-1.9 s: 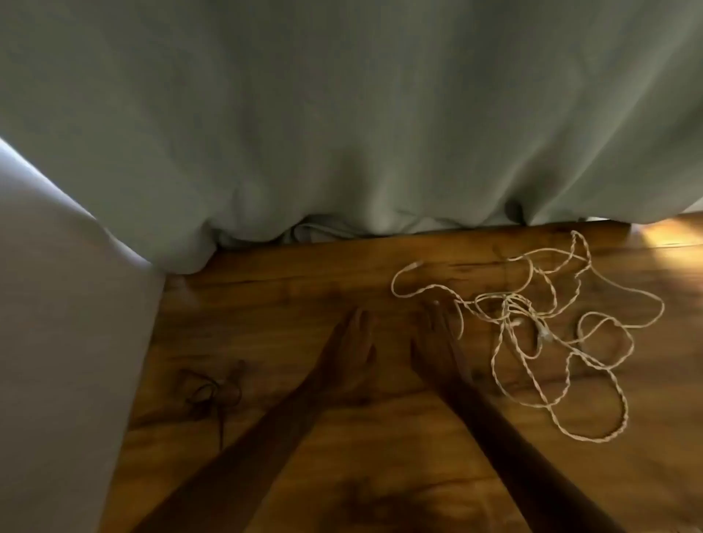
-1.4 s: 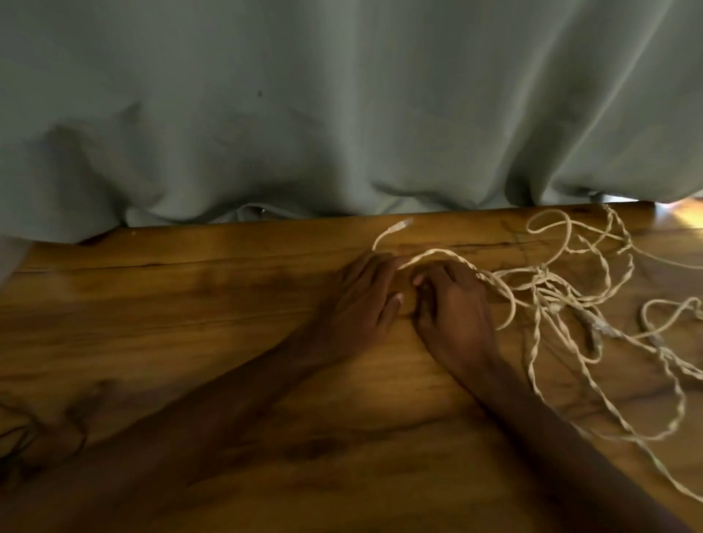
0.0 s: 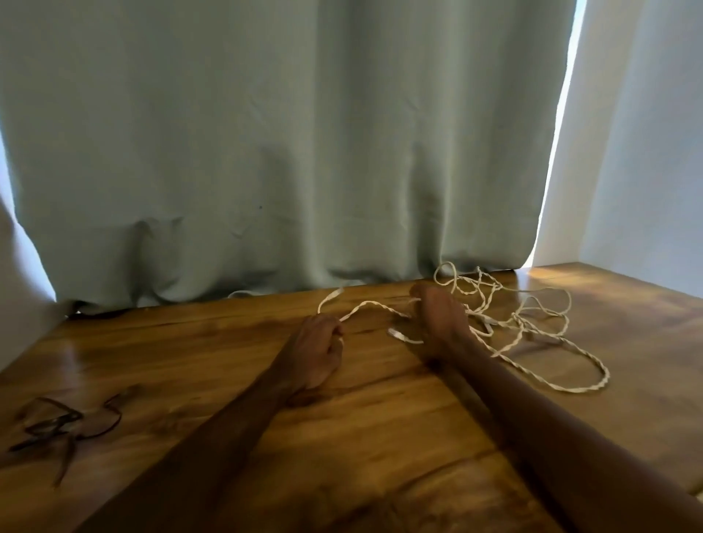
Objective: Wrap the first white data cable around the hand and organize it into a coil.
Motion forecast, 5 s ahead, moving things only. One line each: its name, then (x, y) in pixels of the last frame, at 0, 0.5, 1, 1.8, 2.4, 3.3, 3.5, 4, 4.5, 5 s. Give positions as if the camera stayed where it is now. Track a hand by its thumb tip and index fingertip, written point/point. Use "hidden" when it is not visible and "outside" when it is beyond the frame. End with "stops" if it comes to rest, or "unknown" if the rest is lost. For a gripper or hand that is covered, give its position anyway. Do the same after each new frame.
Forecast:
smooth white data cable: (472, 297) (463, 299) (444, 302) (386, 299) (368, 291) (334, 260) (330, 255) (325, 269) (253, 272) (316, 283)
twisted white cable bunch: (516, 330) (516, 330) (516, 330) (516, 330) (501, 324) (509, 320) (505, 323) (497, 321) (507, 325) (510, 327)
left hand: (341, 337)/(346, 328) (346, 327)/(347, 314) (363, 305)/(365, 299) (330, 261)/(346, 265) (336, 271)/(347, 274) (261, 271)/(272, 284) (285, 271)/(295, 287) (362, 281)/(366, 284) (264, 254)/(279, 275) (337, 281)/(328, 296)
right hand: (413, 309)/(414, 295) (404, 282)/(404, 280) (372, 287)/(362, 278) (390, 303)/(390, 313) (385, 294)/(385, 296) (418, 296)/(421, 304) (397, 278)/(399, 292) (356, 303)/(358, 309) (392, 299)/(409, 311) (379, 303)/(385, 307)

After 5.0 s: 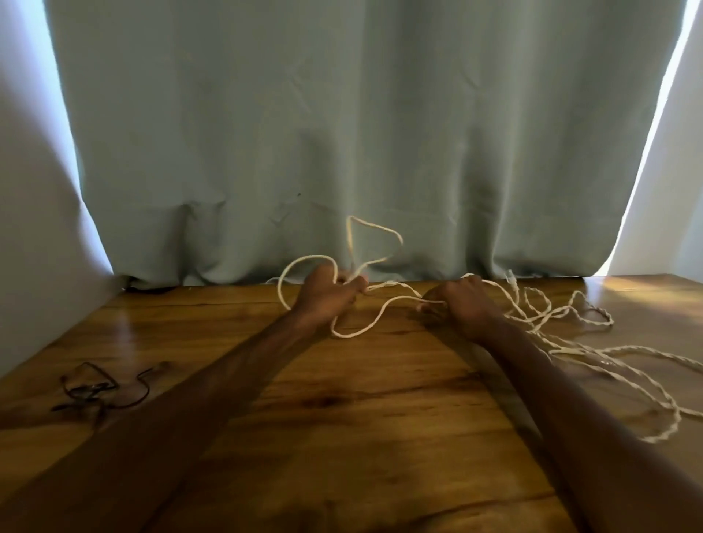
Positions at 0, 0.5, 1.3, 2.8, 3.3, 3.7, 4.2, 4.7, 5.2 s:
smooth white data cable: (351, 275) (396, 291) (335, 233) (325, 261) (340, 274) (363, 290) (353, 258) (349, 275) (384, 367)
twisted white cable bunch: (571, 346) (579, 355) (579, 355) (563, 350) (548, 349) stops
left hand: (369, 275)/(360, 290) (401, 307)/(409, 305) (331, 234)/(337, 256) (317, 197)/(352, 264) unknown
right hand: (415, 303)/(422, 307) (406, 315)/(399, 314) (445, 321)/(448, 299) (406, 265)/(402, 258) (329, 297)/(342, 285) (367, 284)/(356, 287) (392, 283)/(372, 273) (412, 278)/(413, 211) (351, 302)/(344, 315)

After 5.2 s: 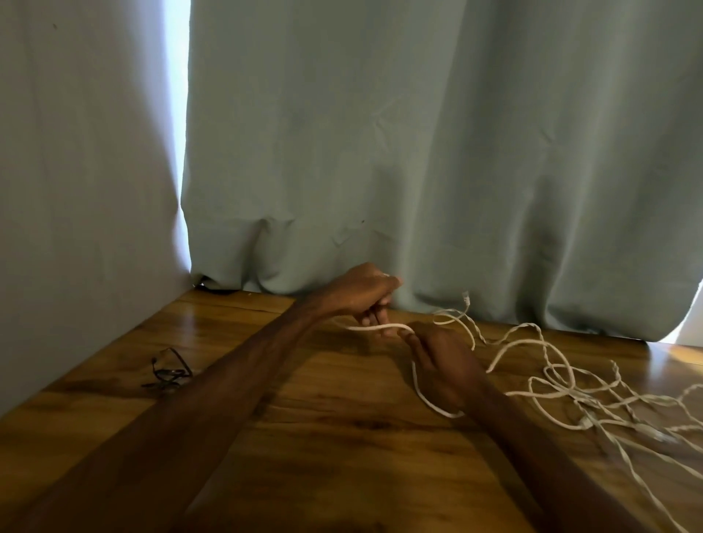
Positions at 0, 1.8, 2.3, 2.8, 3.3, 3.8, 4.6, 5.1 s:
smooth white data cable: (434, 401) (445, 403) (459, 417) (394, 349) (428, 367) (430, 334) (429, 349) (423, 364)
left hand: (399, 278)/(385, 304) (452, 342)/(495, 335) (411, 312)/(444, 282) (379, 320)/(409, 304) (400, 320)/(409, 335) (419, 290)/(415, 333) (423, 302)/(416, 320) (430, 308)/(426, 326)

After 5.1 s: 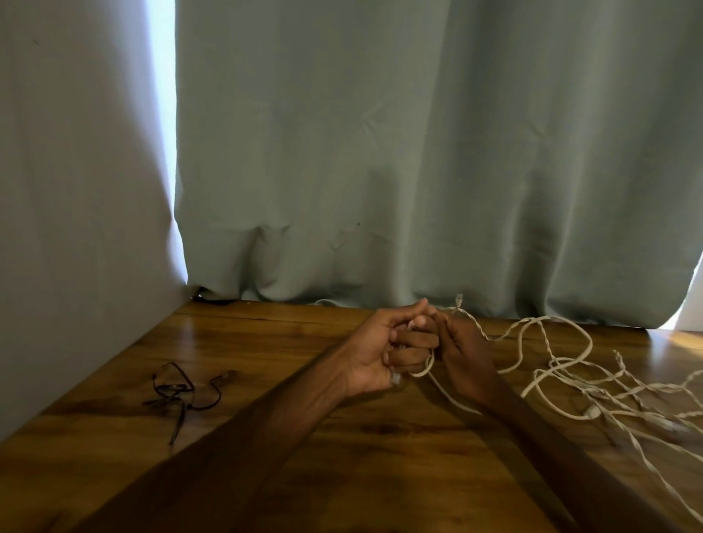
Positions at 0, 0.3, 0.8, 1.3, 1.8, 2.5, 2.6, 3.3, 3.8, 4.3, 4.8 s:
smooth white data cable: (428, 365) (425, 368) (393, 327) (366, 341) (382, 356) (409, 354) (410, 348) (378, 342) (367, 340) (382, 329) (394, 341)
left hand: (433, 308)/(430, 326) (441, 320)/(469, 322) (403, 306)/(422, 294) (365, 315)/(355, 294) (384, 325)/(377, 310) (418, 312)/(420, 347) (413, 304)/(416, 331) (376, 299)/(384, 299) (363, 301)/(373, 300) (391, 312)/(405, 321) (374, 291)/(376, 314)
right hand: (433, 309)/(412, 329) (429, 325)/(403, 323) (387, 344)/(383, 367) (375, 368)/(385, 392) (392, 353)/(379, 364) (427, 320)/(410, 312) (424, 322)/(405, 317) (383, 369)/(380, 376) (391, 360)/(383, 365) (405, 356)/(407, 358) (469, 348)/(474, 344)

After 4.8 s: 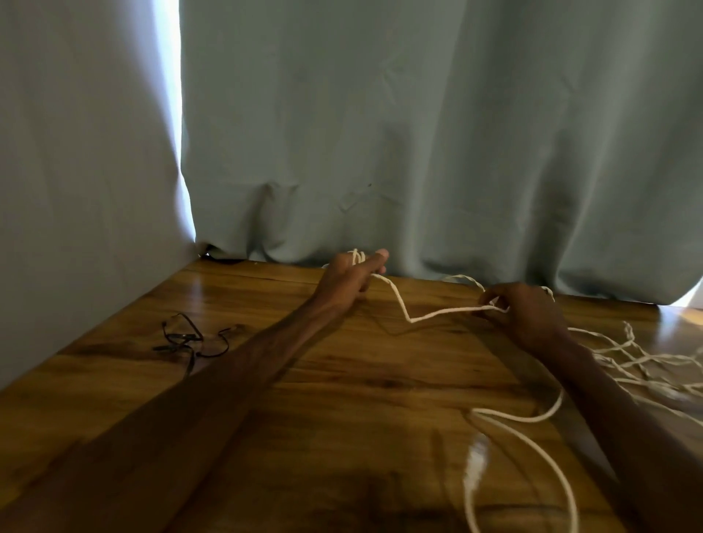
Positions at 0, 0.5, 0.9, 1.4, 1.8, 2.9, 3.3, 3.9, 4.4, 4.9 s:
smooth white data cable: (401, 302) (407, 291) (405, 273) (425, 279) (425, 290) (375, 298) (397, 299) (403, 278) (379, 286) (368, 279)
left hand: (384, 251)/(384, 274) (399, 266)/(381, 289) (383, 253)/(380, 290) (419, 268)/(411, 315) (432, 262)/(438, 293) (385, 282)/(387, 276) (408, 279)/(413, 311) (416, 249)/(449, 270) (395, 267)/(404, 267) (384, 265)/(380, 260)
right hand: (477, 313)/(482, 309) (463, 313)/(479, 304) (423, 295)/(420, 273) (443, 266)/(430, 274) (435, 276)/(423, 292) (398, 319)/(391, 334) (413, 295)/(407, 299) (432, 297)/(416, 292) (388, 336)/(389, 339) (386, 307)/(379, 324)

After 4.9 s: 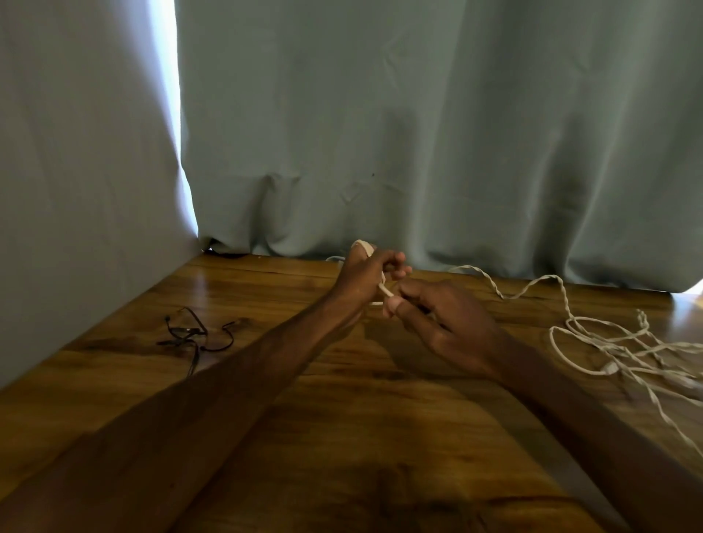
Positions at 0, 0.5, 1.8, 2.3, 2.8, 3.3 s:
smooth white data cable: (373, 269) (413, 285) (387, 284) (383, 282) (414, 287) (432, 294)
left hand: (389, 255)/(385, 251) (425, 240)/(435, 293) (393, 247)/(408, 250) (394, 284)/(404, 278) (421, 267)/(433, 307) (448, 267)/(453, 296)
right hand: (392, 298)/(385, 315) (442, 261)/(435, 272) (398, 321)/(384, 328) (389, 333)/(390, 355) (440, 263)/(432, 281) (453, 264)/(437, 269)

